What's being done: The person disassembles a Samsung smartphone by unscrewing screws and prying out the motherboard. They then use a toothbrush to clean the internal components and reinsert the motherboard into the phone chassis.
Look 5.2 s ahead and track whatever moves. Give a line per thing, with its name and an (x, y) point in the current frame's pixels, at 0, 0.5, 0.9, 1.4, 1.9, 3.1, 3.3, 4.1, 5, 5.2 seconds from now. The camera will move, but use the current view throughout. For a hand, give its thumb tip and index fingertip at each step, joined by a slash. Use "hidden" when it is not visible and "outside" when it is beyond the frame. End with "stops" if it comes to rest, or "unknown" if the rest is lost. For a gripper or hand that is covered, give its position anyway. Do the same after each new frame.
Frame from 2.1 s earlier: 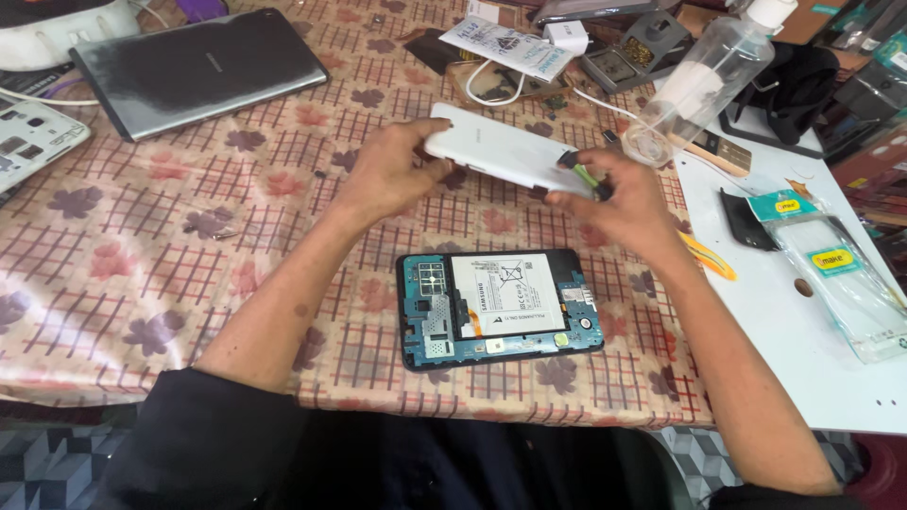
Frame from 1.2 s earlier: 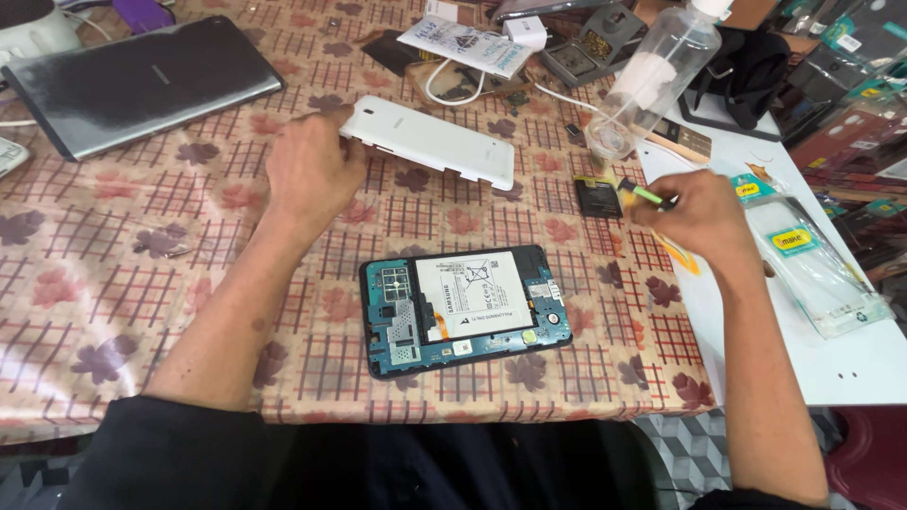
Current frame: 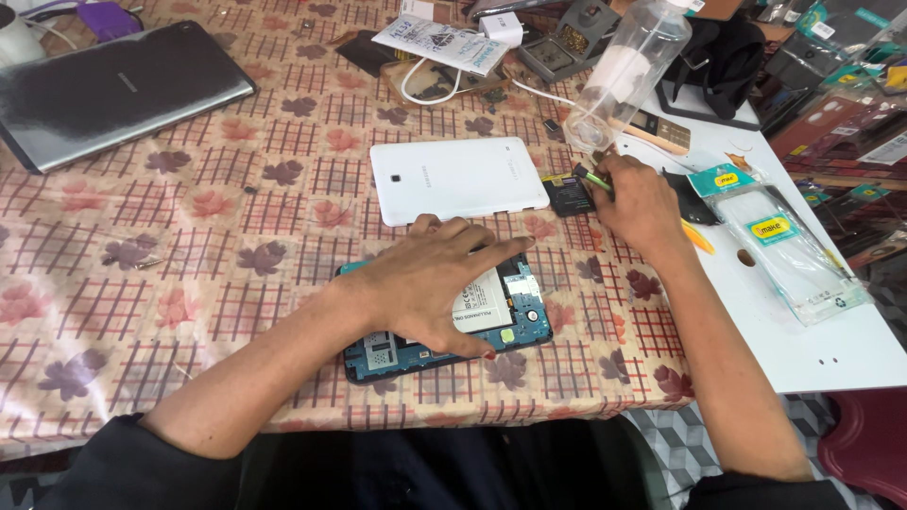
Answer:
opened Samsung phone with exposed battery: (446, 309) (428, 354) (417, 364) (438, 367) (463, 343) stops
black and green screwdriver: (602, 183) (613, 209) (631, 194) (603, 202) (604, 187) (649, 160) (643, 168) (638, 167) (521, 171) (534, 179)
left hand: (477, 365)/(520, 242) (400, 406)/(513, 355) (393, 286)/(416, 234) (396, 309)/(419, 243) (434, 291)/(439, 235) (450, 281)/(443, 250) (453, 281)/(447, 249) (446, 290)/(445, 244) (441, 281)/(447, 242) (441, 280)/(443, 239)
right hand: (595, 189)/(603, 167) (592, 224)/(592, 212) (606, 204)/(604, 193) (600, 213)/(594, 206) (588, 203)/(588, 185) (651, 155)/(693, 121) (641, 160)/(676, 126) (637, 179)/(677, 128) (519, 172)/(552, 110) (536, 178)/(566, 120)

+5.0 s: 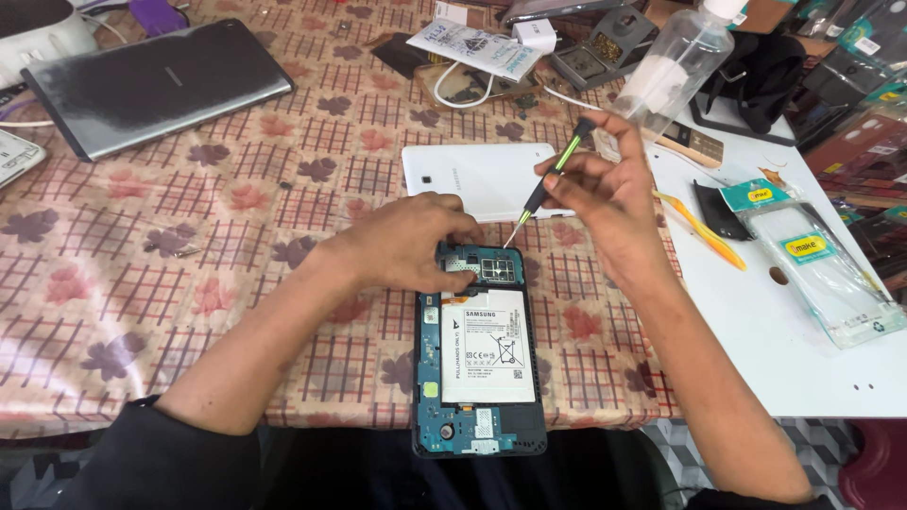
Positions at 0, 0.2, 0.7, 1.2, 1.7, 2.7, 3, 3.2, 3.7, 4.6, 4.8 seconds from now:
black and green screwdriver: (550, 178) (562, 186) (576, 180) (572, 184) (569, 187) (540, 192) (543, 191) stops
left hand: (466, 284)/(472, 246) (465, 283)/(468, 243) (459, 280)/(472, 240) (455, 286)/(473, 250) (461, 290)/(478, 253) (477, 262)/(489, 245) (485, 262)/(484, 251) (486, 258)/(484, 253) (486, 254)/(485, 251) (485, 241)/(485, 241) (474, 262)/(465, 240)
right hand: (548, 179)/(584, 118) (565, 186)/(597, 129) (584, 178)/(612, 124) (578, 180)/(608, 127) (573, 184)/(604, 131) (535, 196)/(583, 139) (534, 193)/(587, 136) (539, 194)/(592, 138) (542, 193)/(597, 136) (544, 193)/(605, 135) (540, 198)/(593, 143)

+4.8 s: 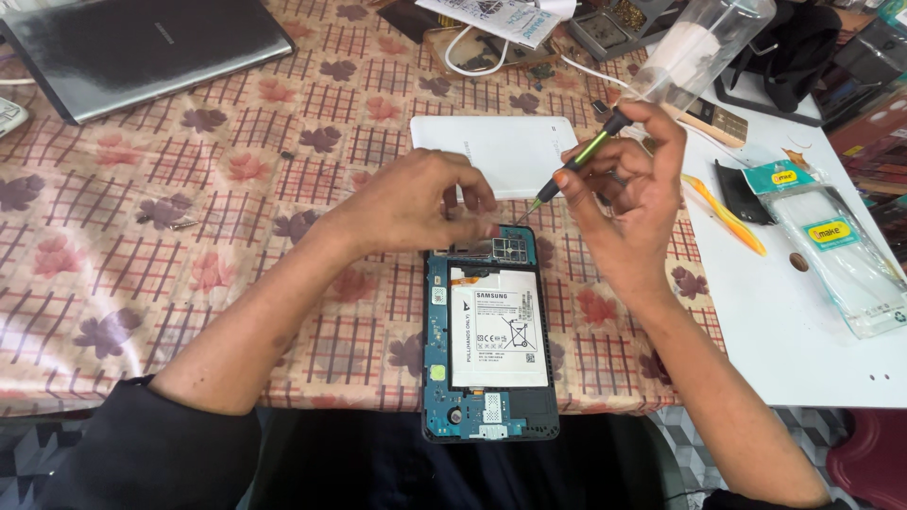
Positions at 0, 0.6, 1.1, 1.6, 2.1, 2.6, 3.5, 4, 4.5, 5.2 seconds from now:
black and green screwdriver: (572, 166) (559, 170) (560, 168) (562, 167) (560, 168) (561, 169) (537, 170) (547, 172) (540, 175) (531, 187)
left hand: (488, 239)/(479, 216) (484, 264)/(481, 226) (484, 266)/(490, 230) (487, 266)/(502, 231) (485, 264)/(494, 226) (485, 264)/(494, 226) (481, 263)/(489, 227) (482, 264)/(491, 226) (482, 229)/(485, 223) (494, 234)/(484, 220)
right hand: (562, 173)/(626, 113) (544, 181)/(603, 120) (546, 178)/(606, 111) (548, 179)/(610, 115) (548, 175)/(609, 115) (547, 177)/(609, 115) (523, 178)/(567, 118) (519, 185)/(585, 132) (516, 181)/(570, 126) (501, 195)/(563, 149)

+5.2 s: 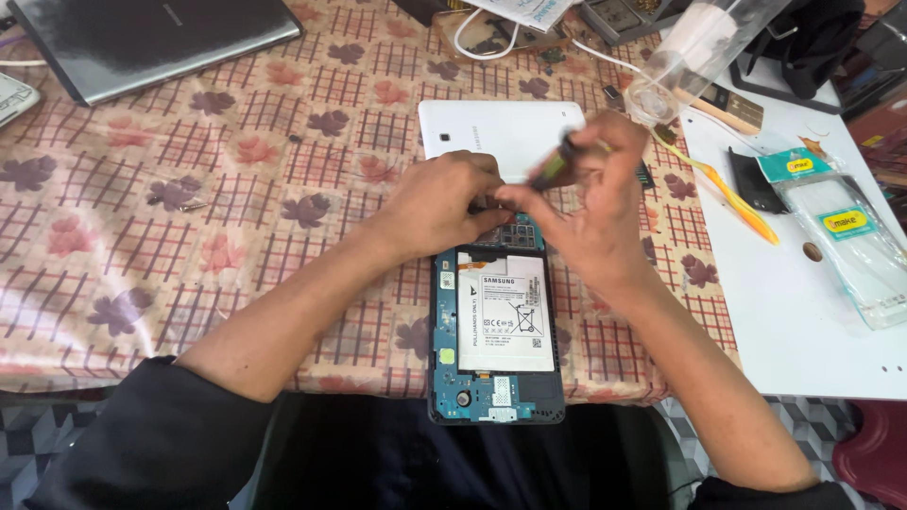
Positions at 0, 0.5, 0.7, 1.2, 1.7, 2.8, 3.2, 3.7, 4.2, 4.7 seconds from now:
black and green screwdriver: (546, 173) (555, 165) (553, 159) (604, 142) (621, 148) (564, 169) (573, 153) (574, 156) (537, 162) (549, 161)
left hand: (506, 222)/(495, 207) (496, 206)/(501, 206) (494, 205)/(504, 206) (496, 190)/(498, 180) (503, 251)/(495, 223) (501, 253)/(497, 223) (505, 234)/(505, 216) (503, 218)/(506, 213) (489, 166)/(507, 158) (490, 175)/(505, 168)
right hand: (515, 181)/(580, 134) (533, 169)/(589, 124) (551, 166)/(593, 111) (611, 132)/(672, 91) (619, 133)/(643, 100) (546, 182)/(532, 176) (571, 154)/(596, 119) (568, 159)/(594, 122) (532, 178)/(566, 132) (544, 179)/(589, 132)

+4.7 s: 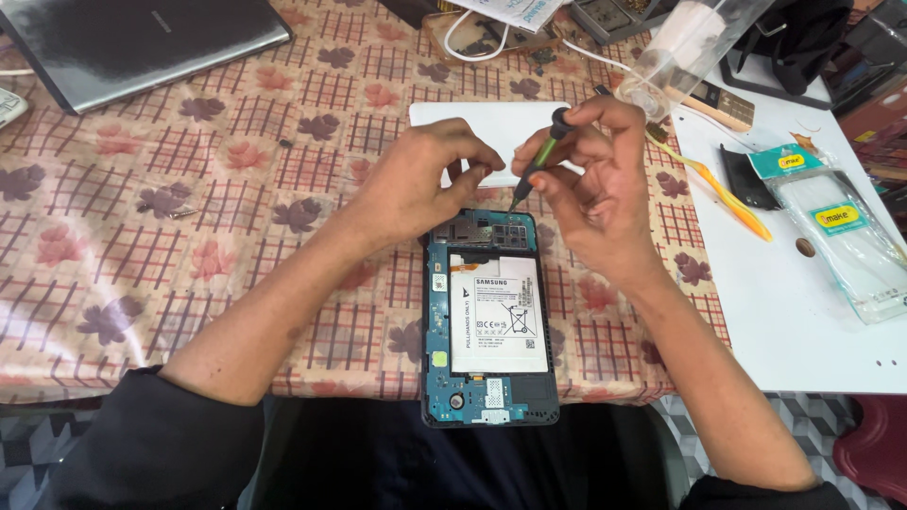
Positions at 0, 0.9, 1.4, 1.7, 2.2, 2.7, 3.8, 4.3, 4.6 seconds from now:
black and green screwdriver: (537, 160) (582, 156) (640, 130) (646, 130) (697, 116) (672, 165) (660, 179) stops
yellow-orange toothbrush: (719, 188) (719, 188) (719, 188) (719, 188) (719, 188) hidden (727, 144) (581, 227) (580, 236)
left hand: (479, 175)/(494, 168) (500, 219)/(500, 214) (504, 218)/(513, 207) (507, 215)/(513, 202) (583, 204)/(564, 189) (544, 177)/(556, 171) (462, 249)/(466, 224) stops
right hand: (531, 178)/(574, 129) (579, 163)/(626, 110) (646, 125)/(707, 84) (639, 132)/(701, 86) (667, 129)/(711, 69) (648, 181)/(645, 134) (740, 160)/(730, 156) (607, 236)/(586, 216) (608, 245)/(582, 227)

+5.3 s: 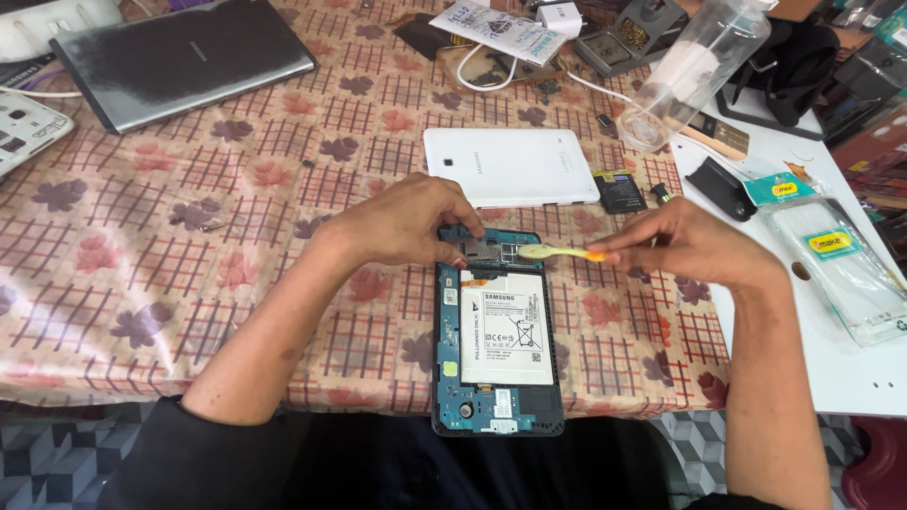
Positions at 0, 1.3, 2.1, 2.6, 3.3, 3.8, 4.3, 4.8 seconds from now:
yellow-orange toothbrush: (590, 255) (579, 257) (555, 257) (567, 258) (517, 246) (517, 250) (505, 235) (539, 238)
left hand: (460, 268)/(477, 234) (449, 265)/(477, 216) (448, 266)/(470, 236) (450, 270)/(474, 240) (431, 288)/(479, 213) (433, 286)/(481, 199) stops
right hand: (619, 265)/(599, 248) (609, 265)/(586, 252) (587, 266)/(561, 250) (589, 265)/(562, 248) (555, 259)/(526, 246) (560, 259)/(525, 243) (547, 246)/(516, 229) (576, 246)/(548, 240)

